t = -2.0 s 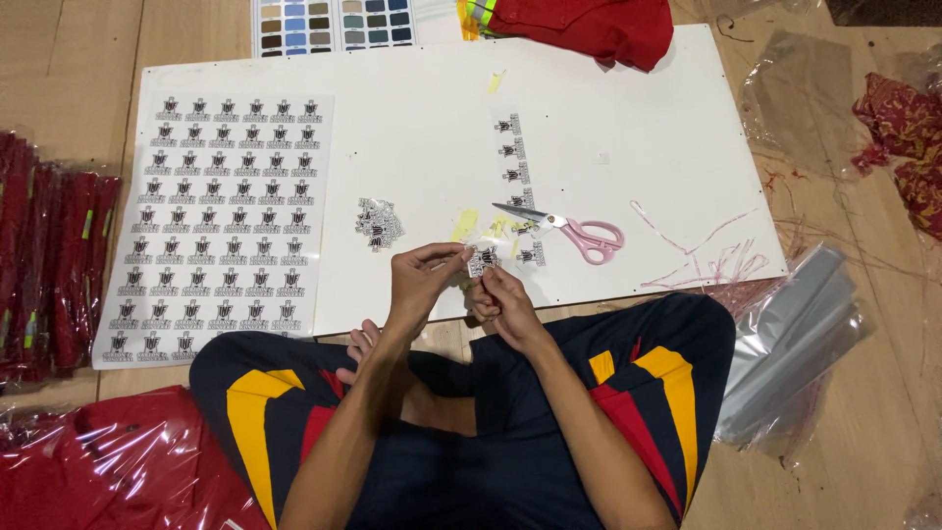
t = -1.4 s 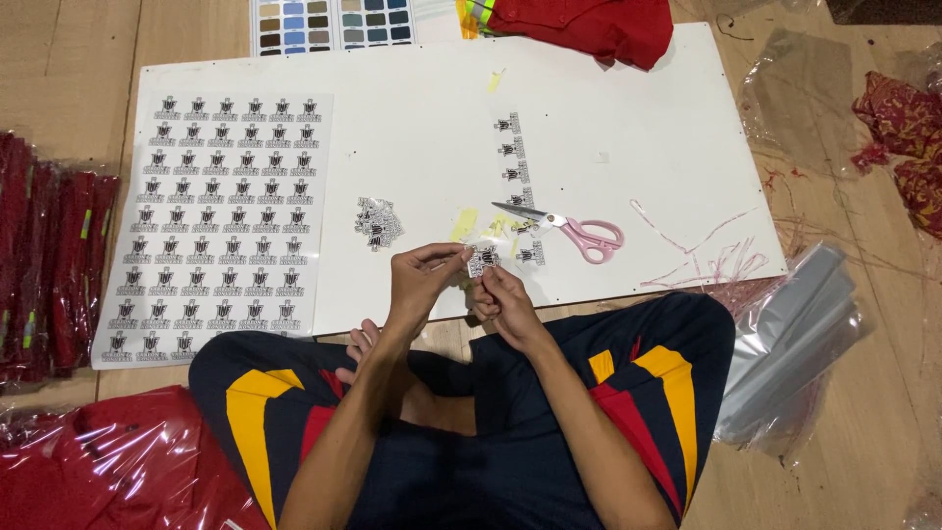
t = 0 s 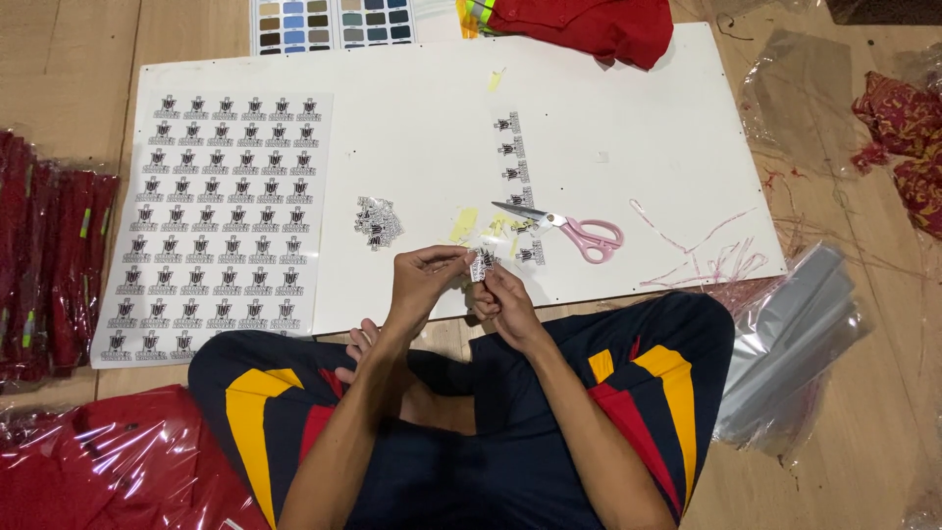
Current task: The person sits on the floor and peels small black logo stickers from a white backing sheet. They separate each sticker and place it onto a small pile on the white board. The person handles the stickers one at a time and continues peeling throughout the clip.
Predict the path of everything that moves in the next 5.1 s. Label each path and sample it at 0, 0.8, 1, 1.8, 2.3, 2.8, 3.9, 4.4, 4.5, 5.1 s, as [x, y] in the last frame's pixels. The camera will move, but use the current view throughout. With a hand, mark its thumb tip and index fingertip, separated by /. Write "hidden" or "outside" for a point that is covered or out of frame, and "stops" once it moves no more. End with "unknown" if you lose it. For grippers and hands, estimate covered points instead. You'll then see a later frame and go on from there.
small red and black thread snips: hidden hidden hidden [510, 258] [512, 261] [517, 270] [475, 268] stops
left hand: [475, 259]/[469, 252] [476, 258]/[470, 253] [476, 258]/[470, 252] [476, 258]/[469, 250] [467, 251]/[464, 242] [464, 250]/[462, 234] stops
right hand: [486, 271]/[479, 276] [487, 270]/[479, 277] [487, 271]/[480, 278] [516, 256]/[493, 254] [489, 266]/[487, 264] [482, 271]/[481, 272] [482, 267]/[469, 278] stops

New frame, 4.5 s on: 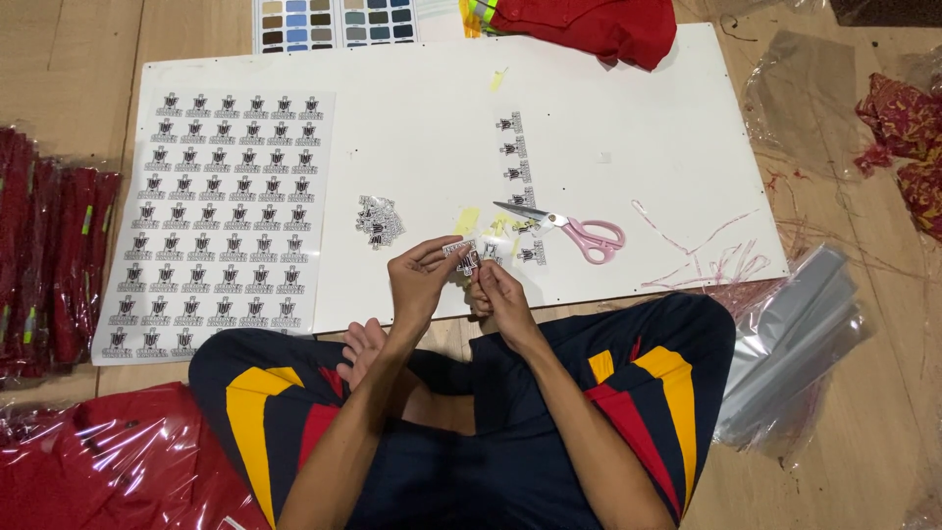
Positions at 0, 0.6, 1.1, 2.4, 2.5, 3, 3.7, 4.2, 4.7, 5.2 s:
left hand: [468, 250]/[459, 234] [466, 252]/[457, 236] [468, 251]/[459, 236] [472, 254]/[467, 238] [469, 252]/[462, 237] [474, 256]/[467, 241] [478, 257]/[470, 245] stops
right hand: [485, 266]/[472, 280] [484, 266]/[472, 280] [484, 267]/[473, 282] [489, 268]/[472, 273] [487, 267]/[471, 272] [490, 269]/[475, 268] stops

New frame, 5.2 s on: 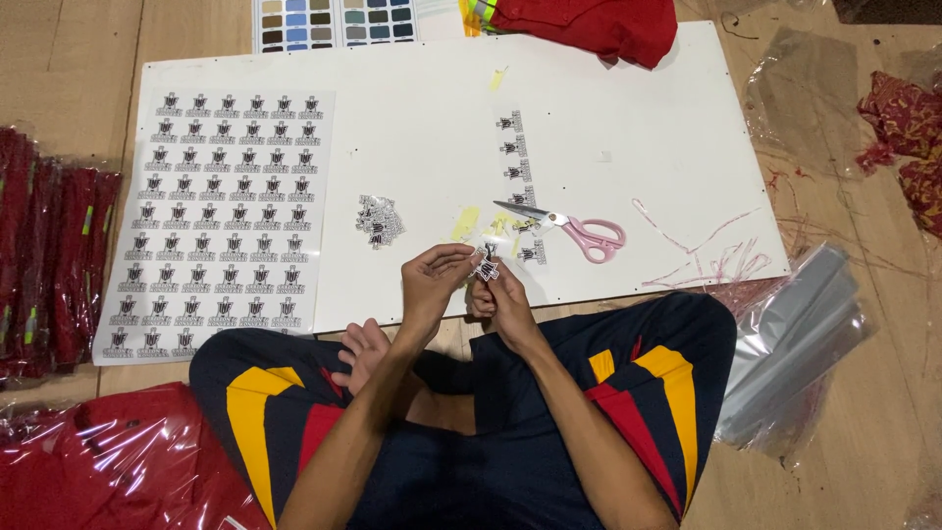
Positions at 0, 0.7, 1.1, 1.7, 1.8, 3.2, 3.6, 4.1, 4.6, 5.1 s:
small clear film piece with black logo: [486, 264] [485, 264] [481, 262] [469, 259] [469, 259] [466, 258] [467, 258] [476, 261] stops
left hand: [482, 258]/[472, 248] [482, 259]/[473, 246] [476, 255]/[469, 242] [467, 251]/[455, 232] [466, 250]/[453, 232] [464, 250]/[452, 231] [466, 251]/[454, 233] [474, 252]/[465, 238] [477, 256]/[469, 245] [478, 255]/[471, 245]
right hand: [491, 270]/[478, 266] [490, 271]/[475, 262] [489, 271]/[471, 267] [488, 267]/[476, 283] [487, 267]/[474, 283] [486, 267]/[474, 285] [487, 267]/[475, 285] [486, 269]/[474, 283] [489, 271]/[471, 272] [491, 271]/[472, 269]

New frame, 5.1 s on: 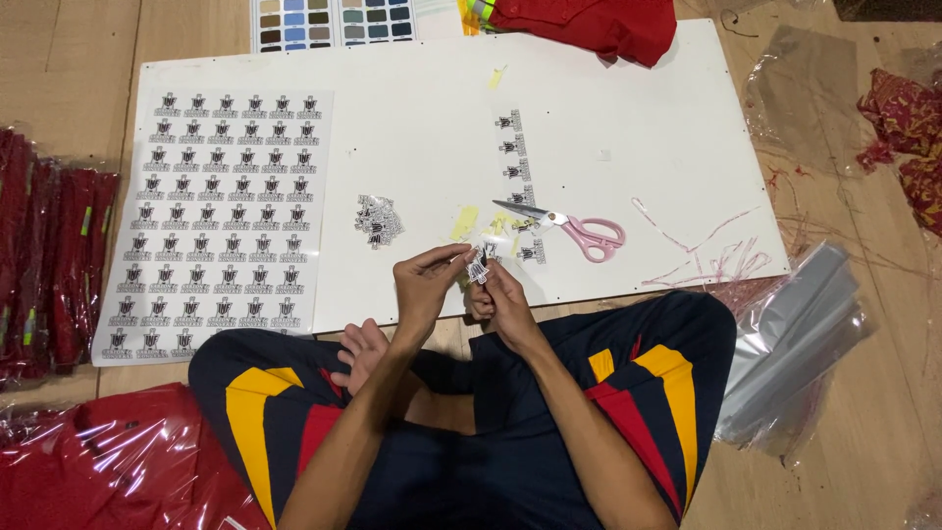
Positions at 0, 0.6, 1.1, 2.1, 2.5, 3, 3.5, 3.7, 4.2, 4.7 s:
left hand: [476, 255]/[469, 245] [473, 251]/[467, 240] [467, 248]/[452, 230] [466, 250]/[449, 229] [467, 251]/[450, 228] [464, 251]/[447, 227] [462, 251]/[445, 224] [468, 252]/[456, 238] [475, 254]/[466, 243] [474, 254]/[466, 239]

